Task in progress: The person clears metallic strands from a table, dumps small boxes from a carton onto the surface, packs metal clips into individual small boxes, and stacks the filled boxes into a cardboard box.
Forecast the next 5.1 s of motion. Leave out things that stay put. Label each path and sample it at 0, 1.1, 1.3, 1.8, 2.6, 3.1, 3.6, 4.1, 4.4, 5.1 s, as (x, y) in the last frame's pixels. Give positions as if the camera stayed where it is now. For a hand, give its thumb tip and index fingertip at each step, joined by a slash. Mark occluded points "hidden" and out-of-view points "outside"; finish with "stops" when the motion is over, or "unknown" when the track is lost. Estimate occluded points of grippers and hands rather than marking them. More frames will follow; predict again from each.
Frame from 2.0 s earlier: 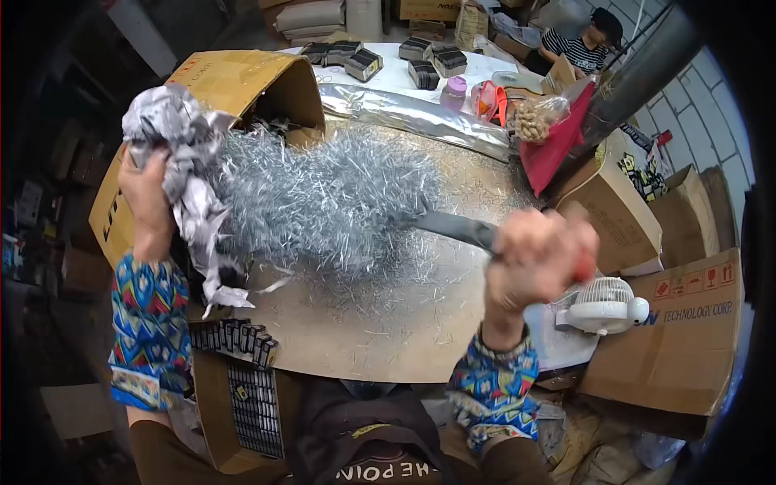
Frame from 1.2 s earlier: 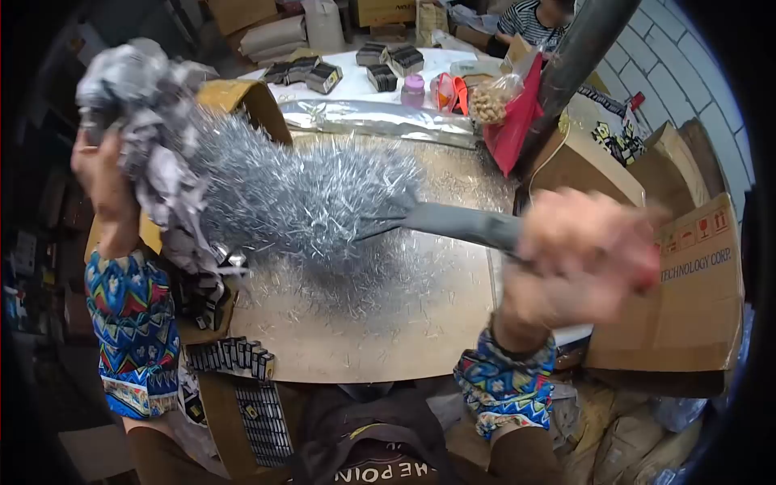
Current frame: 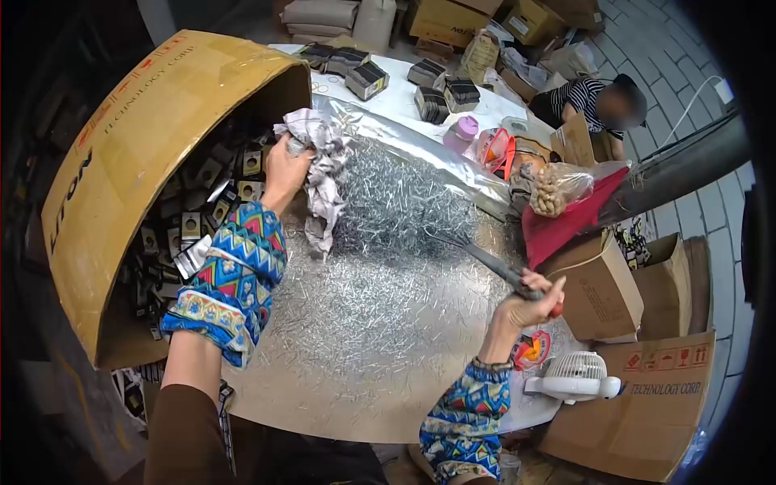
metal hand fork with red-tipped handle: (500, 269) (477, 316) stops
large yellow LITON carton: (158, 170) (158, 170) (158, 170) (158, 177) (173, 176) (181, 196) (172, 193) stops
heap of small black-and-yellow boxes: (200, 218) (200, 218) (200, 218) (200, 218) (217, 288) (233, 330) (240, 325) stops
left hand: (311, 151)/(301, 138) (338, 364)/(339, 332) (333, 368)/(329, 333) (138, 338)/(138, 340) (195, 378)/(159, 366) (186, 386)/(161, 372) (201, 404)/(189, 400) (219, 414)/(201, 396) (222, 400)/(207, 385) (281, 356)/(293, 348)
right hand: (563, 277)/(547, 285) (382, 345)/(386, 330) (368, 319)/(372, 304) (185, 305)/(191, 279) (254, 321)/(238, 293) (226, 342)/(213, 321) (365, 437)/(358, 420) (310, 466)/(302, 453) (250, 432)/(246, 410) (310, 463)/(299, 457)

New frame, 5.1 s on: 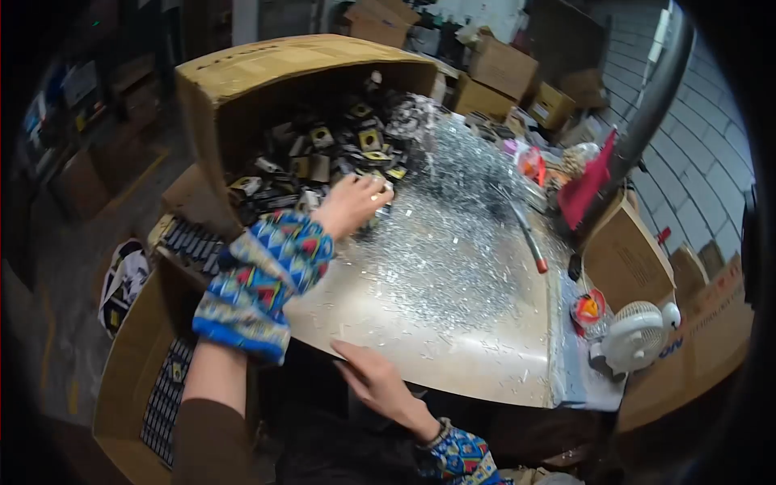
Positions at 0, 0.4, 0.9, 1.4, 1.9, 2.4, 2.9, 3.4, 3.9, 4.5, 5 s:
small black-and-yellow box: hidden (376, 216) (353, 358) (340, 449) (355, 441) (355, 442) (355, 444) (352, 443) (351, 439) (350, 429) (354, 424)
left hand: (364, 205)/(382, 194) (394, 189)/(392, 183) (360, 344)/(362, 334) (339, 435)/(342, 434) (355, 428)/(360, 425) (355, 427)/(359, 425) (355, 431)/(358, 426) (352, 436)/(356, 424) (356, 453)/(350, 423) (359, 437)/(341, 410) (361, 432)/(348, 409)
right hand: (345, 369)/(336, 346) (471, 351)/(476, 335) (409, 364)/(414, 361) (354, 443)/(353, 456) (418, 340)/(421, 321) (391, 333)/(397, 311) (374, 367)/(387, 345) (384, 377)/(389, 356) (368, 447)/(356, 437) (362, 436)/(359, 423) (365, 425)/(363, 416)

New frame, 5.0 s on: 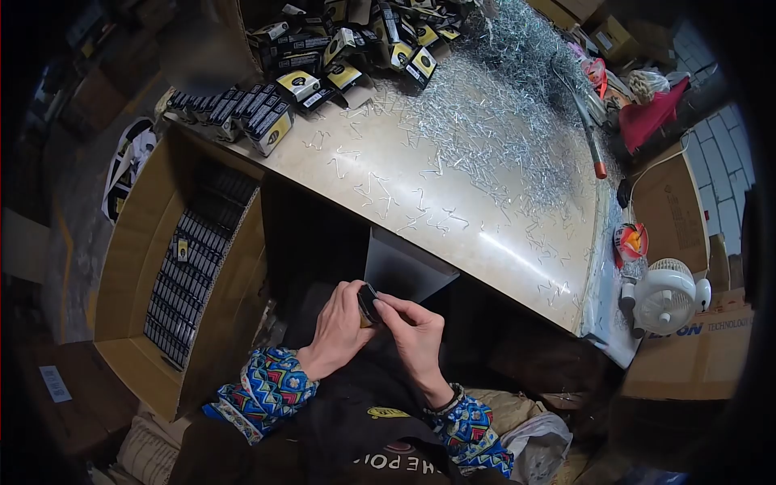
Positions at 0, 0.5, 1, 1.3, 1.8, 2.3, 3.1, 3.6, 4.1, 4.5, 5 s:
small black-and-yellow box: (367, 307) (369, 280) (290, 147) (290, 147) (286, 129) stops
small black-and-yellow box: hidden hidden hidden hidden (229, 114) (365, 173) (332, 311) (365, 334) (360, 325) (330, 323) (359, 302)
left hand: (374, 317)/(363, 285) (370, 284)/(353, 243) (316, 84)/(302, 67) (313, 82)/(293, 67) (237, 131)/(221, 83) (343, 206)/(378, 179) (334, 300)/(337, 291) (368, 322)/(372, 309) (363, 337)/(354, 305) (339, 342)/(322, 302) (365, 315)/(354, 282)
right hand: (381, 309)/(380, 297) (377, 292)/(377, 271) (379, 170)/(391, 139) (353, 180)/(381, 138) (270, 142)/(291, 98) (452, 190)/(466, 165) (426, 206)/(435, 176) (414, 280)/(418, 248) (386, 329)/(377, 314) (367, 327)/(366, 315) (371, 316)/(369, 302)

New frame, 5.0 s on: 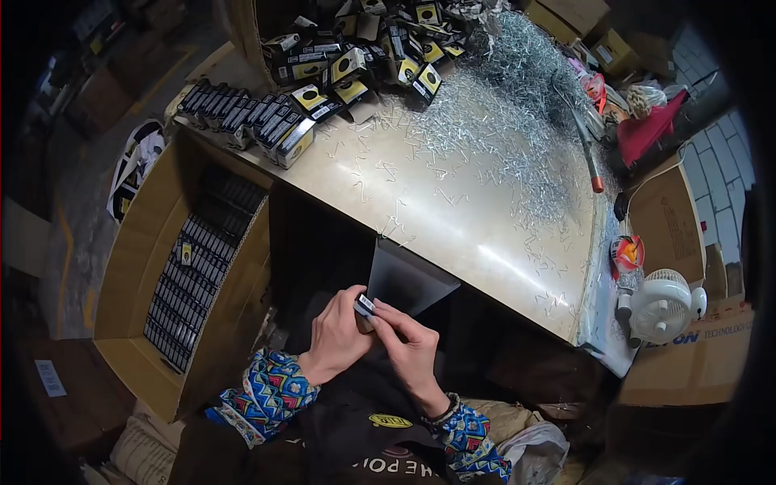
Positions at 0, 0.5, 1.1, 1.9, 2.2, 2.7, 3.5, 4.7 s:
small black-and-yellow box: (364, 309) (368, 309) (357, 169) (317, 160) stops
small black-and-yellow box: (313, 101) (313, 101) (313, 101) (328, 90) (302, 126) (341, 317) (367, 338) (362, 307)
left hand: (369, 322)/(359, 289) (376, 325)/(366, 292) (346, 173)/(348, 152) (318, 102)/(337, 78) (300, 91)/(314, 94) (340, 305)/(345, 299) (369, 328)/(377, 317) (372, 320)/(359, 287)
right hand: (375, 323)/(374, 309) (380, 320)/(378, 306) (389, 228)/(392, 191) (463, 193)/(467, 173) (437, 185)/(443, 161) (417, 207)/(428, 181) (435, 241)/(442, 217) (374, 320)/(376, 303)

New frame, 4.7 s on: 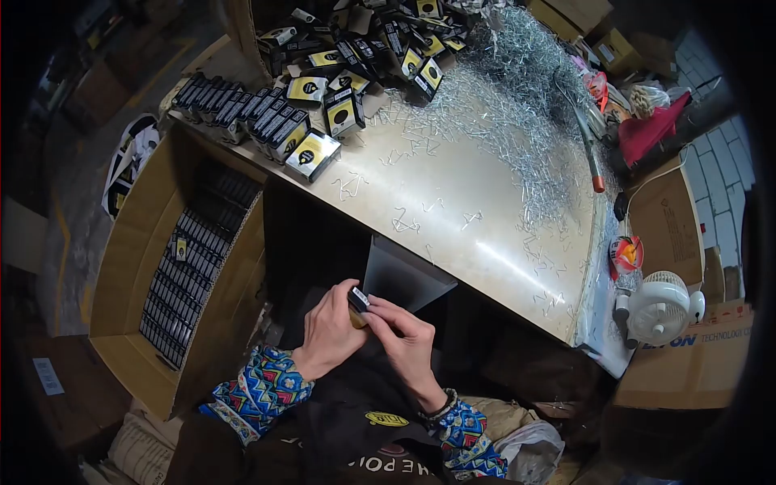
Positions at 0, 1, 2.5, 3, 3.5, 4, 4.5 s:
small black-and-yellow box: (312, 155) (314, 159) (311, 138) stops
small black-and-yellow box: (358, 306) (276, 210) (319, 146) stops
small black-and-yellow box: hidden hidden (319, 268) (355, 336) (361, 333) (360, 330) (375, 314)
left hand: (367, 319)/(354, 286) (269, 195)/(258, 172) (314, 247)/(324, 239) (360, 323)/(364, 316) (365, 333)/(369, 315) (354, 348)/(354, 310) (375, 331)/(375, 285)
right hand: (369, 320)/(371, 302) (319, 174)/(331, 138) (485, 207)/(495, 191) (407, 229)/(426, 201) (412, 302)/(405, 278) (373, 349)/(365, 339) (379, 316)/(383, 297)

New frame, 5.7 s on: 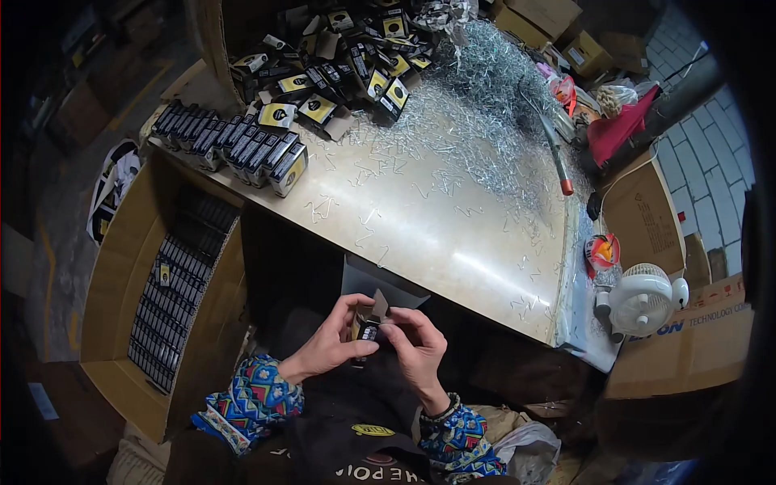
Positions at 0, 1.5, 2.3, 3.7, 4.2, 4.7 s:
small black-and-yellow box: (367, 327) (363, 315) (297, 161) (300, 184) stops
small black-and-yellow box: (319, 112) (319, 112) (319, 112) (329, 343) (345, 354) (338, 346)
left hand: (375, 345)/(367, 296) (361, 327)/(353, 296) (318, 174)/(313, 148) (330, 328)/(334, 322) (341, 341)/(346, 330) (338, 358)/(337, 327)
right hand: (382, 331)/(390, 304) (370, 321)/(371, 308) (342, 231)/(340, 203) (373, 230)/(386, 198) (386, 300)/(386, 272) (359, 346)/(349, 334)

